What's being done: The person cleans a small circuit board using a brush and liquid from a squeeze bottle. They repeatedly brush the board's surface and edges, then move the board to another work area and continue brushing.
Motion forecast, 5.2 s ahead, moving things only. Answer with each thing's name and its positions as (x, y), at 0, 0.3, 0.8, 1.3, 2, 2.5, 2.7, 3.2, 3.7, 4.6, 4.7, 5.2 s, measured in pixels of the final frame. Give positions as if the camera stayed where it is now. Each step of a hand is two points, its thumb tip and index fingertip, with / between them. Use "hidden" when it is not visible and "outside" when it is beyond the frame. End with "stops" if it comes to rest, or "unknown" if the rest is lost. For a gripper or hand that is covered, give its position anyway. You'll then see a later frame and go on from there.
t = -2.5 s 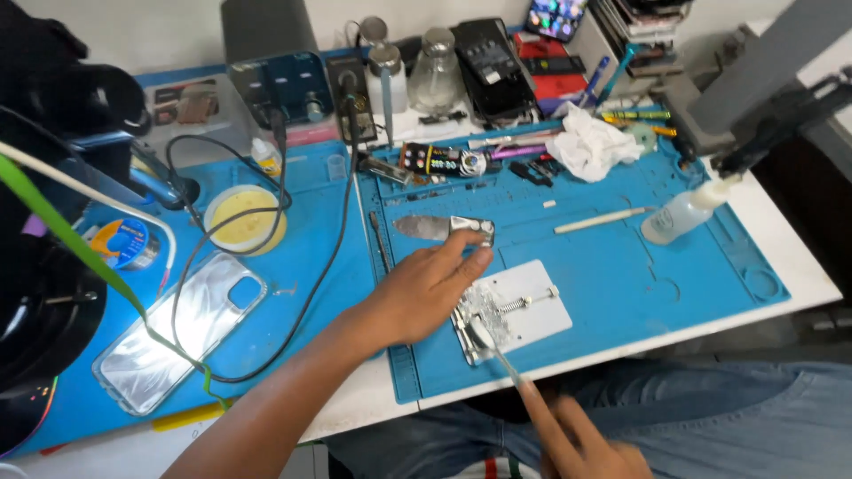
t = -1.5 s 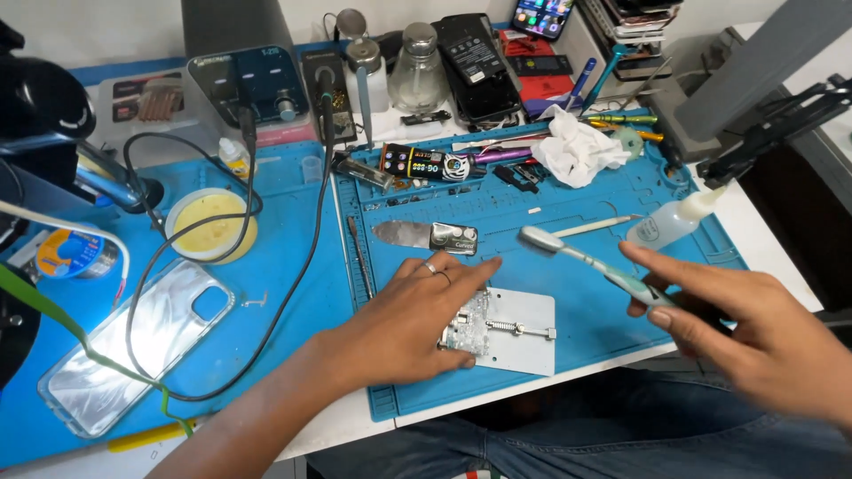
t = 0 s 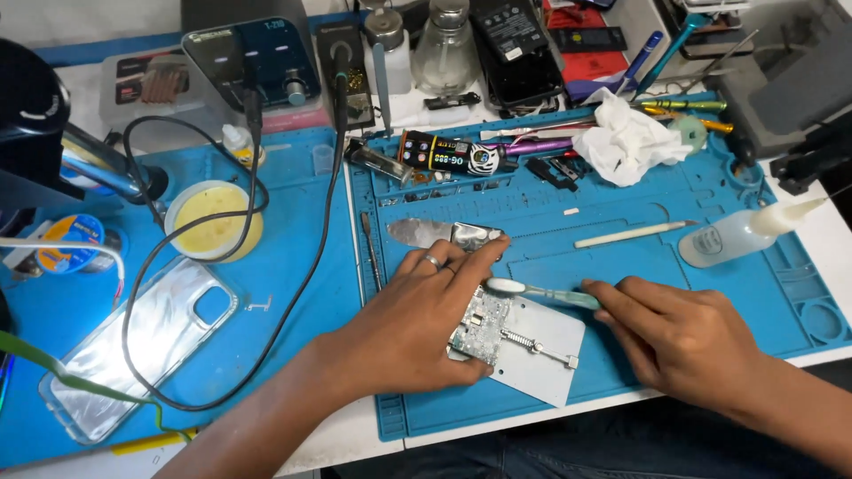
green and white toothbrush: (570, 297) (568, 334) (569, 348) (569, 346) (585, 298) (572, 312) (572, 299) (565, 295) (565, 305) (561, 302) (544, 354) (543, 366)
right hand: (597, 342)/(575, 307) (597, 346)/(576, 306) (602, 355)/(581, 315) (602, 349)/(579, 314) (614, 329)/(594, 296) (598, 339)/(578, 304) (589, 341)/(569, 304) (587, 334)/(568, 300) (589, 333)/(570, 299) (576, 349)/(562, 308) (574, 359)/(558, 318) (585, 361)/(560, 327)

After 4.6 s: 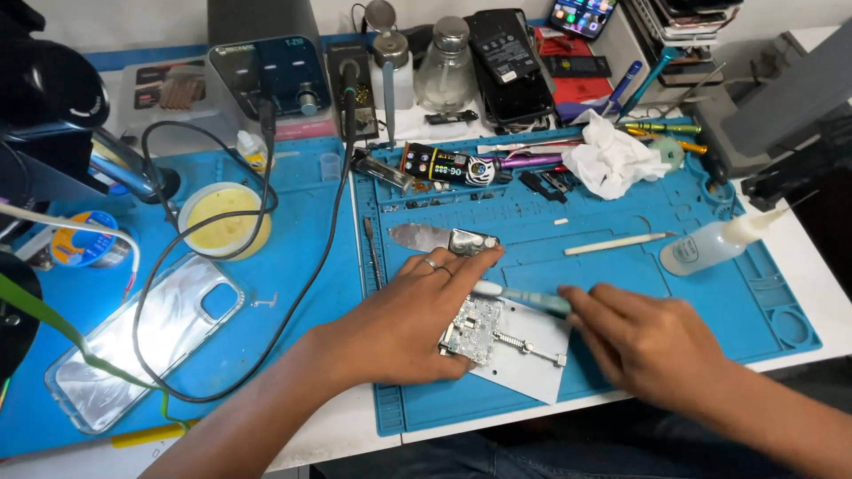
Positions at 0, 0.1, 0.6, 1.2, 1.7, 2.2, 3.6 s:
green and white toothbrush: (551, 303) (536, 352) (534, 363) (560, 322) (565, 309) (566, 326) (561, 312)
left hand: (472, 376)/(501, 246) (473, 375)/(500, 247) (472, 375)/(503, 251) (481, 377)/(509, 255) (492, 381)/(516, 258) (491, 385)/(517, 261) (491, 381)/(512, 256)
right hand: (565, 347)/(552, 308) (563, 358)/(548, 318) (573, 358)/(550, 326) (582, 348)/(564, 313) (583, 342)/(565, 311) (590, 349)/(569, 318) (582, 327)/(560, 300)

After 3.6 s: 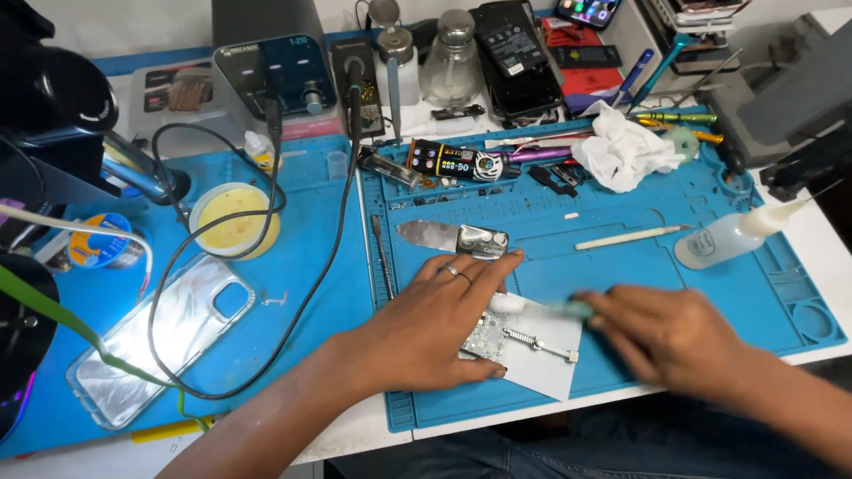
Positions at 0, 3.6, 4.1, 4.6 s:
green and white toothbrush: (572, 310) hidden (580, 297) (590, 325)
right hand: (594, 325)/(572, 297) (584, 317)/(572, 290) (604, 311)/(586, 286) (609, 343)/(584, 322)

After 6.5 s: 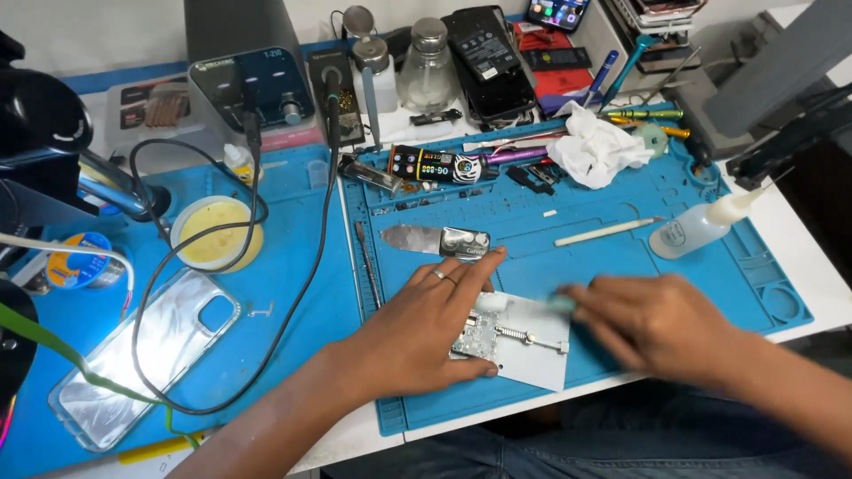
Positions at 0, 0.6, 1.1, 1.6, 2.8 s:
green and white toothbrush: (558, 305) (563, 304) (562, 298) (559, 300) (544, 342)
right hand: (579, 321)/(555, 294) (585, 319)/(564, 293) (585, 315)/(564, 288) (583, 317)/(563, 290) (564, 356)/(535, 328)

